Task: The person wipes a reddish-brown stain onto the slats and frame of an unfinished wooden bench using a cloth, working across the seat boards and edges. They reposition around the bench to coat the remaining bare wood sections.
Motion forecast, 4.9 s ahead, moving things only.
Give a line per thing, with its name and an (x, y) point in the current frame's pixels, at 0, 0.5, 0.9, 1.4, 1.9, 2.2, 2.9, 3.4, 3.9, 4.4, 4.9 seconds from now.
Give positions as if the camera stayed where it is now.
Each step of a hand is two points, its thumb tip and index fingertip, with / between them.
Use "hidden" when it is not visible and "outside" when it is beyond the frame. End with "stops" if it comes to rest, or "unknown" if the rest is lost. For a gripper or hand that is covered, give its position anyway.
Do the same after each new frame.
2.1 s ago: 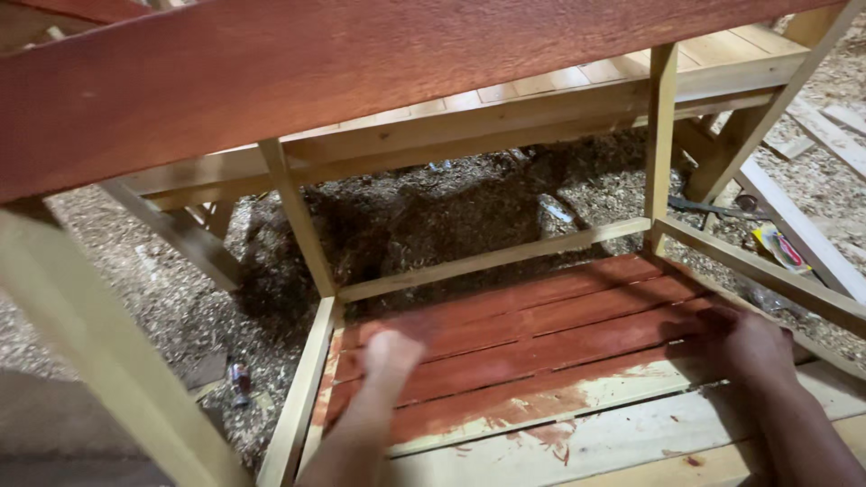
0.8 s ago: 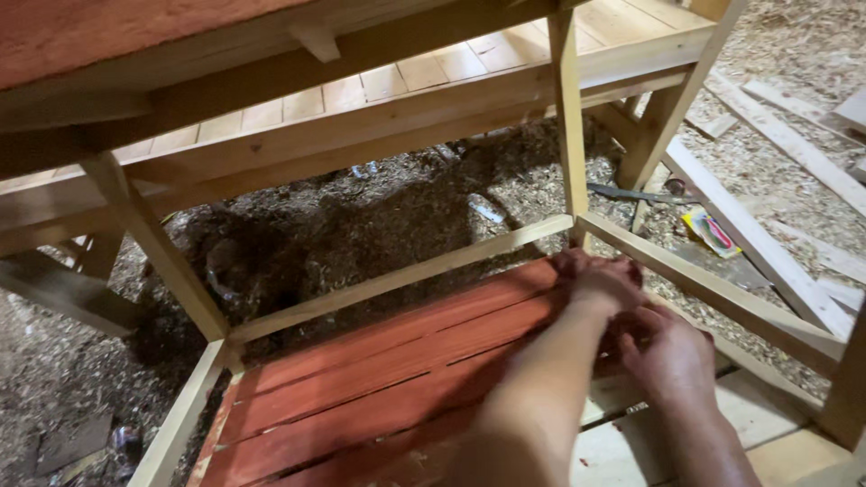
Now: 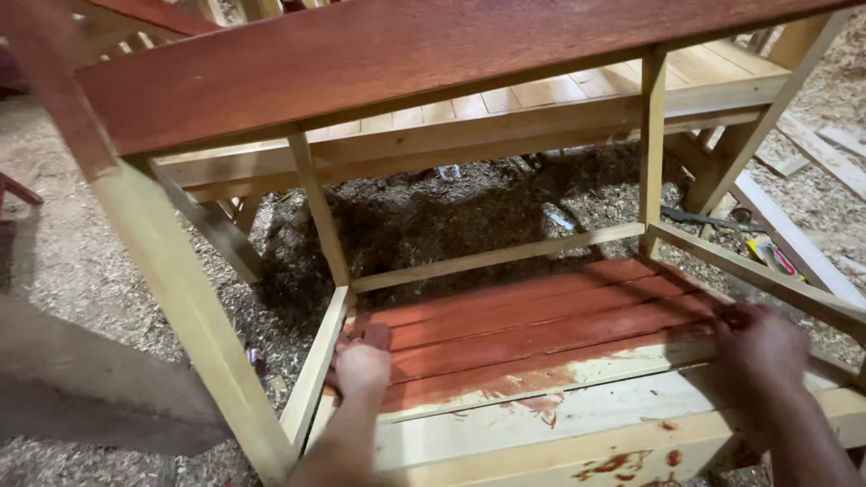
reddish-brown stained cloth: (363, 337) (505, 319) (658, 310) (527, 336) (471, 368) (417, 365) (419, 350) (449, 352) (464, 337) (483, 335) (562, 313)
left hand: (363, 332)/(366, 339) (555, 312)/(548, 319) (722, 332)/(698, 334) (518, 322)/(530, 314) (474, 353)/(468, 349) (477, 375)/(483, 373) (481, 369)/(493, 371) (553, 352)/(556, 356) (563, 352)/(574, 354) (595, 338)/(602, 341) (690, 326)/(696, 322)
right hand: (714, 327)/(720, 316) (745, 331)/(745, 328) (750, 346)/(751, 345) (758, 324)/(763, 326) (740, 326)/(746, 322) (725, 324)/(733, 318) (715, 313)/(725, 309) (717, 312)/(726, 313) (707, 309)/(716, 309) (761, 313)/(770, 315) (780, 325)/(787, 299)

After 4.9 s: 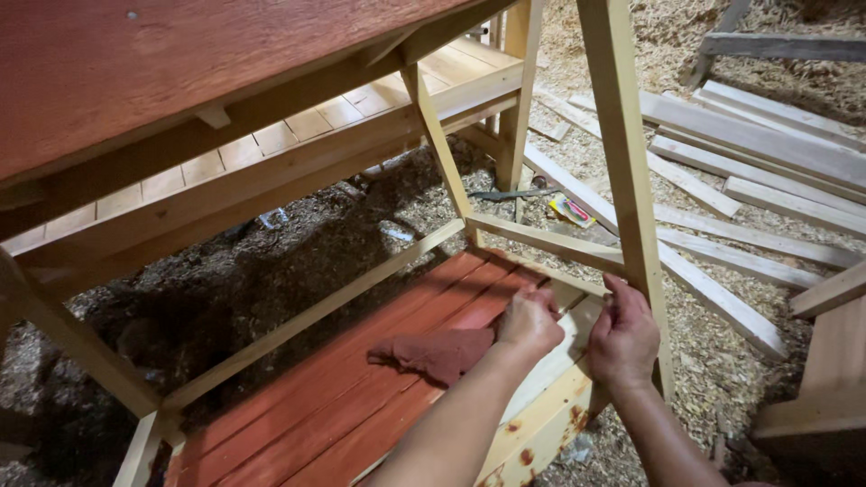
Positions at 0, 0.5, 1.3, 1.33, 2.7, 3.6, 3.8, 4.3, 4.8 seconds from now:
reddish-brown stained cloth: (436, 353) (474, 328) (465, 328) (462, 328) (377, 369) (358, 378) (349, 384) (336, 406) (343, 426)
left hand: (547, 322)/(550, 317) (581, 283)/(584, 282) (571, 312)/(571, 302) (567, 317)/(567, 306) (399, 432)/(399, 427) (398, 428)/(406, 411) (350, 455)/(359, 438) (323, 456)/(315, 449) (313, 405)/(318, 399)
right hand: (611, 302)/(608, 277) (611, 309)/(605, 288) (622, 312)/(609, 284) (622, 311)/(610, 284) (620, 285)/(615, 276) (588, 290)/(591, 277) (555, 291)/(558, 274) outside outside/(329, 486)

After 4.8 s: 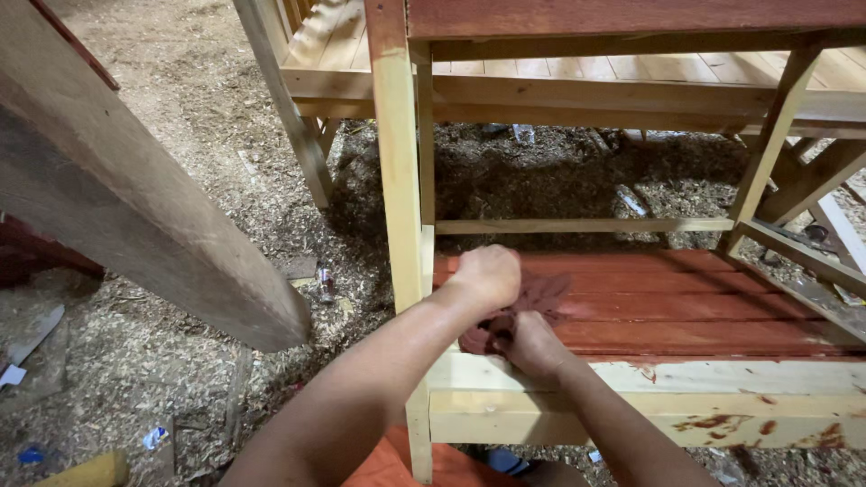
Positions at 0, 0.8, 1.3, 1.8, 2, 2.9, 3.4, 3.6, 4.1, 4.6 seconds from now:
reddish-brown stained cloth: (521, 307) (542, 308) (536, 308) (542, 308) (537, 308) (563, 317) (569, 319) (564, 318) (560, 320) (551, 318)
left hand: (507, 278)/(508, 278) (547, 295)/(530, 292) (539, 295)/(530, 287) (531, 290)/(525, 288) (526, 289)/(522, 288) (533, 270)/(535, 263) (536, 275)/(538, 269) (539, 276)/(541, 266) (532, 279)/(538, 269) (533, 281)/(541, 272)
right hand: (496, 346)/(488, 340) (439, 333)/(432, 332) (484, 342)/(479, 348) (457, 346)/(447, 339) (499, 348)/(489, 342) (499, 356)/(491, 332) (494, 361)/(485, 352) (484, 360)/(477, 353) (470, 357)/(467, 340) (441, 347)/(437, 333)

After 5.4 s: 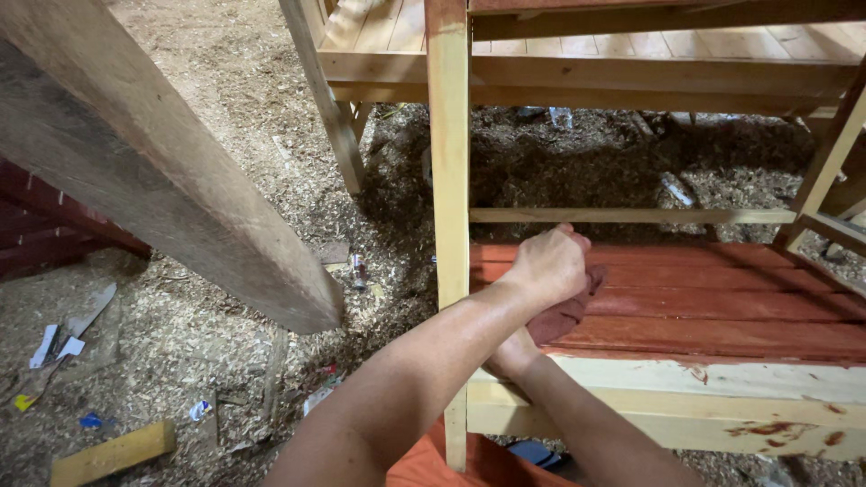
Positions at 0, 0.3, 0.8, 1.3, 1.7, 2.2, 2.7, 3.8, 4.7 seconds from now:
reddish-brown stained cloth: (566, 311) (578, 300) (585, 288) (485, 278) (483, 333) (710, 300) (542, 305) (516, 327) (739, 317)
left hand: (575, 270)/(578, 258) (574, 265)/(581, 251) (577, 258)/(577, 251) (574, 256)/(573, 253) (547, 256)/(545, 253) (533, 254)/(533, 251) (544, 248)/(542, 248) (560, 214)/(559, 214) (576, 246)/(578, 247)
right hand: (454, 326)/(456, 314) (492, 325)/(494, 310) (509, 322)/(532, 283) (459, 306)/(461, 293) (468, 308)/(469, 285) (720, 316)/(736, 310) (549, 334)/(547, 314) (509, 338)/(510, 291) (747, 330)/(775, 326)

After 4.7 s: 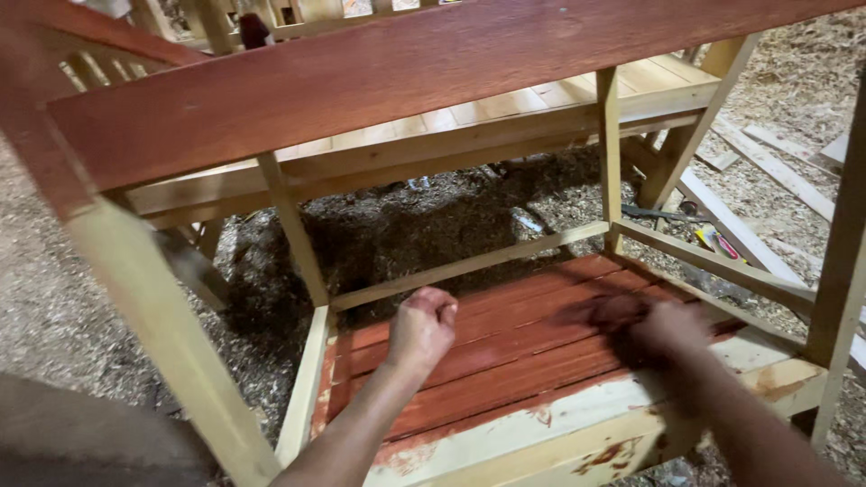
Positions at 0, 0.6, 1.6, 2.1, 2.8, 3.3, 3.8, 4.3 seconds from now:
reddish-brown stained cloth: (616, 318) (660, 306) (396, 391) (375, 413) (358, 353) (335, 331) (360, 349) (392, 425)
left hand: (448, 305)/(450, 305) (416, 316)/(417, 313) (393, 285)/(394, 282) (399, 290)/(399, 286) (426, 307)/(420, 271) (427, 347)/(418, 308) (438, 336)/(427, 319) (390, 268)/(406, 243)
right hand: (624, 328)/(644, 316) (664, 312)/(679, 300) (394, 383)/(384, 361) (368, 364)/(362, 374) (338, 363)/(356, 337) (348, 394)/(375, 301) (361, 379)/(384, 332) (379, 401)/(369, 399)

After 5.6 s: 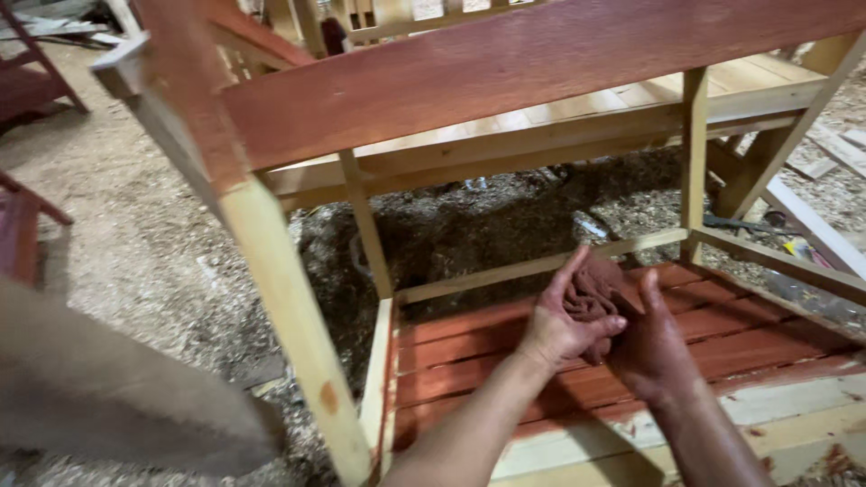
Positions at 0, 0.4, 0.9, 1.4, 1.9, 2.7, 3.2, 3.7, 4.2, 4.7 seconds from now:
reddish-brown stained cloth: (595, 298) (479, 279) (436, 299) (554, 279) (430, 315) (463, 309) (621, 276) (652, 268) (576, 285) (461, 306)
left hand: (624, 329)/(587, 246) (493, 279)/(485, 271) (475, 296)/(459, 272) (552, 296)/(538, 268) (411, 329)/(418, 319) (465, 325)/(472, 321) (623, 300)/(634, 282) (662, 269)/(655, 257) (564, 289)/(567, 286) (452, 318)/(455, 313)
right hand: (648, 272)/(584, 280) (705, 298)/(667, 300) (746, 317)/(712, 319) (767, 346)/(738, 352) (750, 343)/(716, 339) (817, 362)/(803, 348) (799, 385)/(788, 369) (782, 391)/(781, 378) (794, 362)/(799, 359) (800, 351)/(802, 358)

